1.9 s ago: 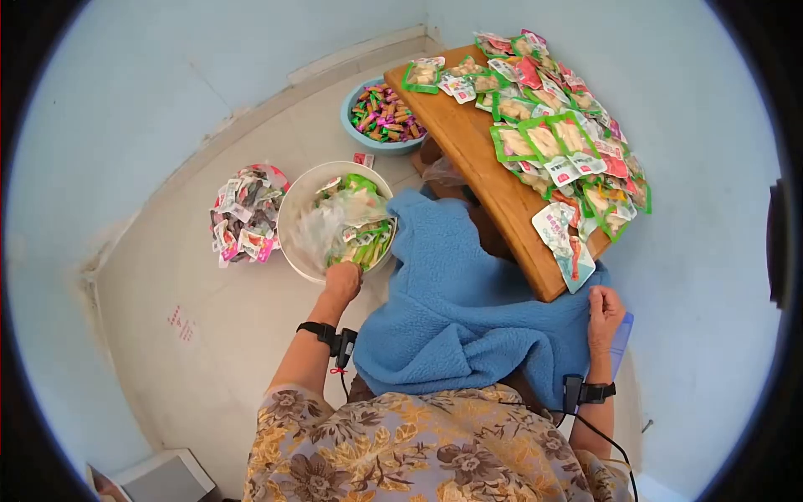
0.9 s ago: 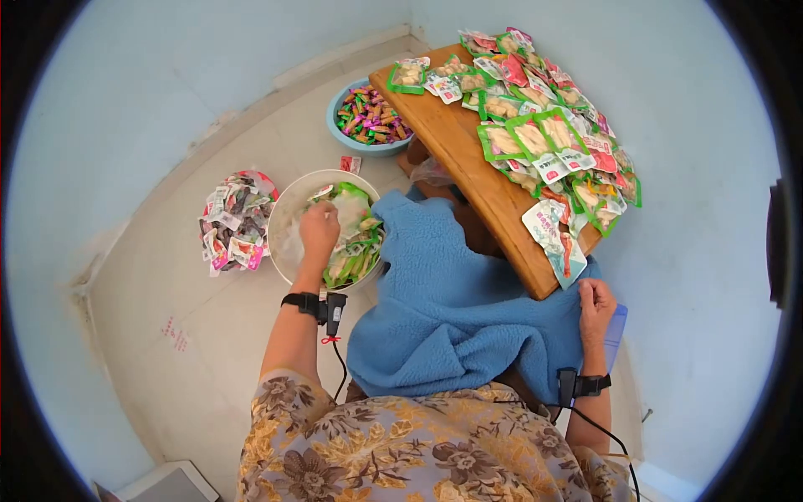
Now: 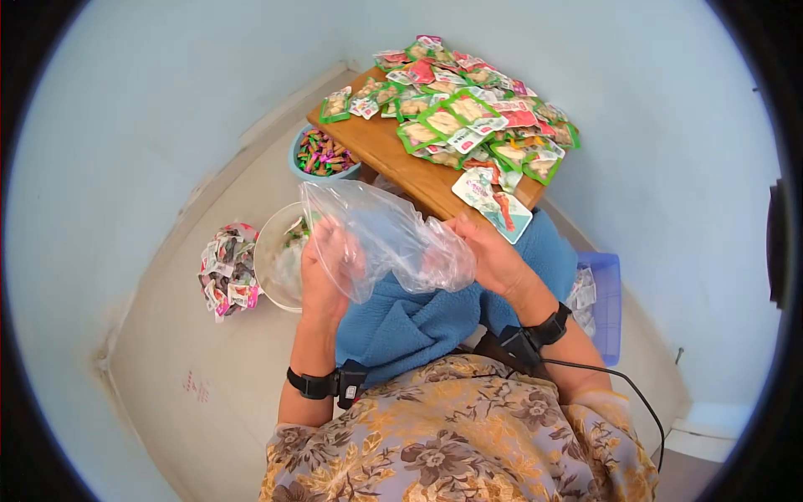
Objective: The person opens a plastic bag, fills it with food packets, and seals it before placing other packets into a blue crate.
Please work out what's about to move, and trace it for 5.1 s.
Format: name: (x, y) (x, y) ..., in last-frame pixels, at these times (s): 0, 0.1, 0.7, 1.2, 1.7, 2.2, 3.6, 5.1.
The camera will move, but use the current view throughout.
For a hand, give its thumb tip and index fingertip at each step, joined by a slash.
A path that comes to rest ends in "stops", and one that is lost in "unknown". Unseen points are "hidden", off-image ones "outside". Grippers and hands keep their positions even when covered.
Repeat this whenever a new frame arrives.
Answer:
clear zip bag: (383, 236) (408, 240) (489, 234) (504, 220) (496, 228) (486, 240) (423, 235) (577, 252)
left hand: (339, 226)/(341, 228) (347, 231)/(350, 225) (361, 233)/(368, 235) (353, 229)/(358, 239) (336, 229)/(342, 236) (366, 246)/(371, 250) (336, 240)/(342, 244) (374, 247)/(377, 255)
right hand: (462, 214)/(433, 227) (471, 216)/(442, 229) (509, 204)/(496, 209) (486, 227)/(471, 226) (500, 221)/(494, 229) (508, 204)/(499, 213) (477, 242)/(476, 237) (518, 224)/(515, 220)

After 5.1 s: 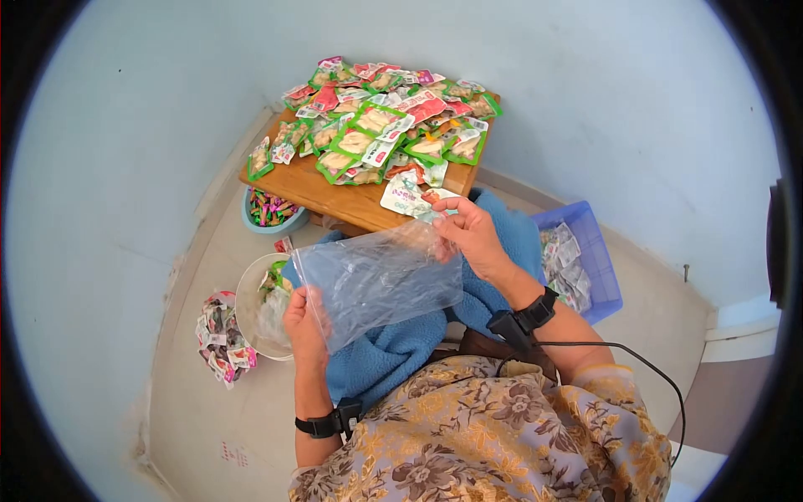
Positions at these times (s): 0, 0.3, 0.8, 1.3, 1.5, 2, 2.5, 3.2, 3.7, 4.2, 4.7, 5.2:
clear zip bag: (376, 281) (379, 279) (379, 281) (381, 286) (380, 286) (384, 286) (389, 289) (391, 292) (391, 289) (390, 288) (372, 277) (367, 275)
left hand: (312, 288)/(319, 293) (314, 287)/(318, 293) (317, 289)/(322, 295) (324, 295)/(327, 294) (323, 294)/(329, 294) (328, 295)/(333, 297) (328, 295)/(332, 295) (330, 294)/(335, 296) (331, 293)/(335, 295) (328, 291)/(334, 296) (314, 292)/(320, 296) (311, 292)/(316, 295)
right hand: (438, 221)/(436, 217) (436, 218)/(436, 216) (442, 217)/(441, 217) (431, 220)/(428, 217) (436, 224)/(433, 228) (442, 209)/(441, 216) (440, 231)/(440, 234) (442, 233)/(439, 240) (445, 223)/(445, 243) (445, 217)/(439, 231) (432, 260)/(434, 264) (434, 276)/(433, 270)

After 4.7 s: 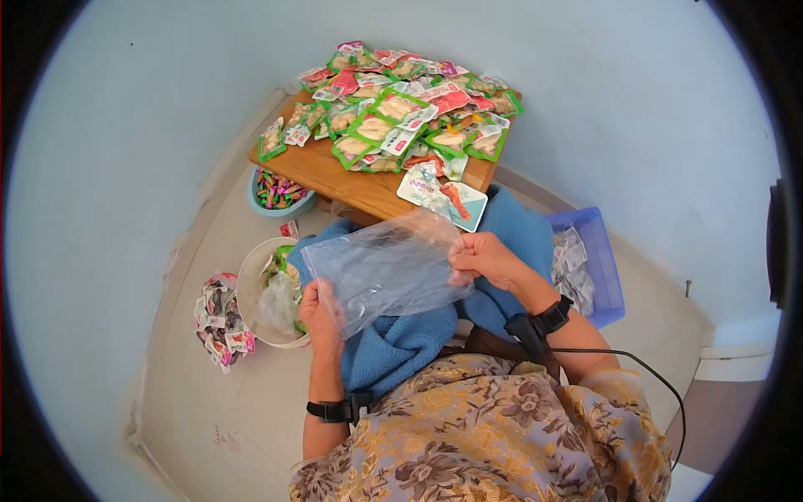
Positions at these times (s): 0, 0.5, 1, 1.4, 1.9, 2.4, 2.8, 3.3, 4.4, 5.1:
clear zip bag: (386, 269) (381, 266) (384, 267) (385, 268) (259, 178) (292, 106) (314, 111) (317, 105) (323, 114) (322, 123)
green and white snack packet: (405, 110) (405, 110) (405, 110) (405, 110) (405, 110) (405, 110) (405, 110) (410, 103) (398, 120) (339, 144)
left hand: (324, 281)/(330, 286) (321, 281)/(326, 285) (322, 282)/(328, 284) (320, 283)/(325, 284) (194, 218)/(197, 213) (282, 112)/(279, 111) (317, 122)/(316, 120) (324, 120)/(322, 117) (347, 126)/(340, 116) (362, 129)/(354, 118)
right hand: (450, 256)/(450, 260) (450, 272)/(449, 266) (460, 267)/(461, 267) (464, 265)/(464, 265) (479, 236)/(479, 240) (472, 147)/(473, 157) (428, 108)/(432, 125) (431, 94)/(434, 99) (426, 100)/(429, 97) (364, 138)/(359, 131)

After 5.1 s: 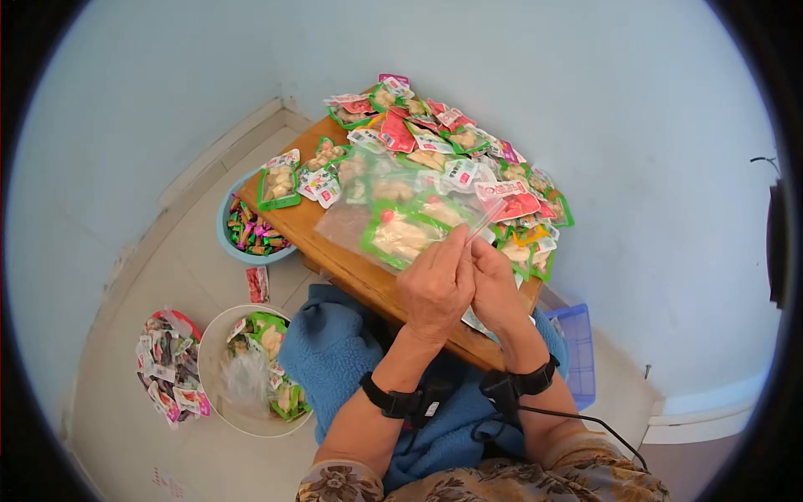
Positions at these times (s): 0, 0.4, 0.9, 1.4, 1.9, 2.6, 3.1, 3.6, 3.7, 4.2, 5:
green and white snack packet: (406, 240) (379, 236) (371, 234) (369, 233) (367, 229) (367, 231) (370, 236) (364, 235) stops
green and white snack packet: (445, 213) (445, 213) (445, 213) (445, 213) (451, 230) (494, 244) (501, 281) (425, 232) (407, 228) (392, 207) (386, 205)
left hand: (464, 244)/(460, 225) (450, 235)/(447, 222) (447, 233)/(444, 218) (425, 230)/(422, 219) (409, 223)/(404, 211) (418, 224)/(413, 219) (440, 230)/(432, 221) (451, 234)/(446, 221) (451, 235)/(446, 222) (444, 233)/(440, 216) (421, 225)/(416, 210)
right hand: (458, 251)/(447, 236) (426, 242)/(422, 243) (423, 233)/(415, 238) (471, 256)/(452, 251) (489, 247)/(479, 255) (527, 256)/(525, 235) (543, 296)/(536, 271) (466, 263)/(461, 237) (451, 252)/(444, 230) (426, 228)/(421, 226) (437, 234)/(431, 212)

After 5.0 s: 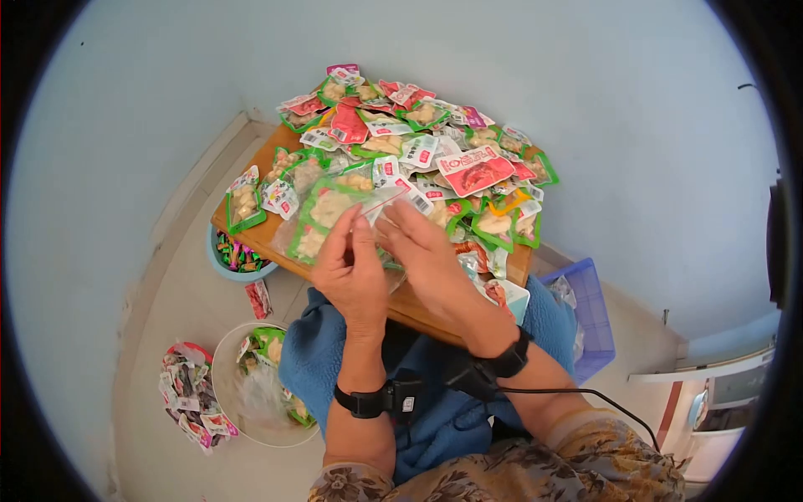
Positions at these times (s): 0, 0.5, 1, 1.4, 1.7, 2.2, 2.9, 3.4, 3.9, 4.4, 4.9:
clear zip bag: (341, 218) (359, 230) (357, 226) (356, 226) (353, 225) (344, 231) (357, 232) stops
green and white snack packet: (311, 245) (312, 244) (314, 243) (320, 247) (324, 250) (322, 254) (334, 257) stops
green and white snack packet: (334, 208) (348, 216) (347, 213) (343, 215) (345, 218) (342, 223) (352, 225) stops
green and white snack packet: (401, 201) (401, 201) (393, 200) (458, 188) (496, 198) (491, 238) (508, 228) (491, 264) (503, 263) (508, 264) (474, 266)
left hand: (370, 223)/(362, 207) (334, 224)/(334, 209) (357, 223)/(354, 208) (383, 226)/(373, 211) (408, 246)/(386, 231) (405, 240)/(395, 232) (436, 244)/(428, 248) (458, 246)/(470, 230) (487, 261)/(478, 238) (421, 269)/(405, 259) (420, 249)/(413, 242)
right hand: (390, 228)/(383, 204) (458, 211)/(459, 196) (403, 205)/(412, 181) (476, 185)/(486, 190) (517, 199)/(512, 189) (519, 247)/(514, 219) (532, 243)/(530, 212) (516, 293)/(523, 287) (531, 274)/(518, 262) (534, 269)/(526, 258) (501, 268)/(492, 262)

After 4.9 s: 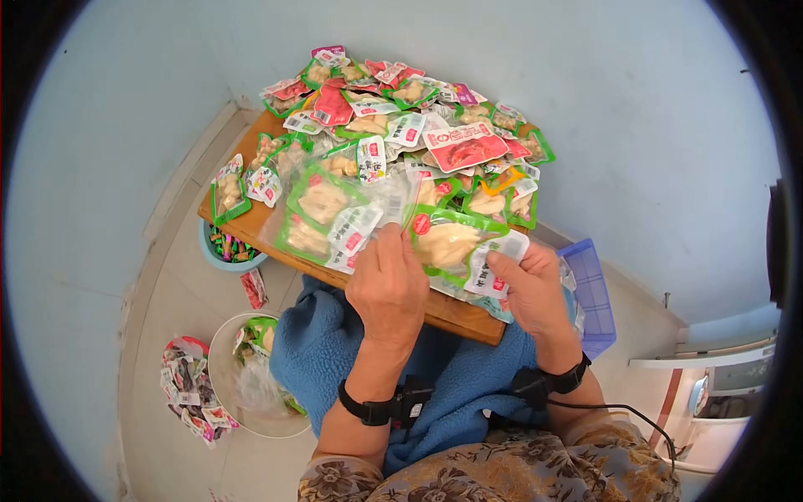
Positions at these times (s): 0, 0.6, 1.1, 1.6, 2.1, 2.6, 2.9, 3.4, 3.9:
clear zip bag: (339, 215) (320, 218) (305, 218) (304, 221) (311, 220) (309, 216) (314, 216) stops
green and white snack packet: (314, 241) (293, 246) hidden hidden hidden hidden hidden hidden hidden
green and white snack packet: (333, 208) (292, 200) (294, 195) (301, 200) (299, 200) (304, 199) (314, 196) (312, 187) (315, 189)
green and white snack packet: (462, 251) (347, 213) (316, 229) (306, 236) (295, 240) (292, 241) (293, 242) (295, 232) (296, 233)
left hand: (405, 233)/(397, 226) (397, 229)/(391, 219) (391, 229)/(385, 223) (386, 222)/(379, 220) (366, 223)/(358, 225) (368, 223)/(356, 222) (359, 222)/(354, 219) (363, 221)/(359, 228) (360, 216)/(353, 205)
right hand: (493, 252)/(483, 245) (392, 235)/(374, 220) (373, 226)/(365, 228) (368, 239)/(364, 246) (355, 250)/(367, 241) (367, 225)/(378, 221) (362, 215)/(377, 190) (365, 216)/(375, 183) (358, 245)/(359, 229)

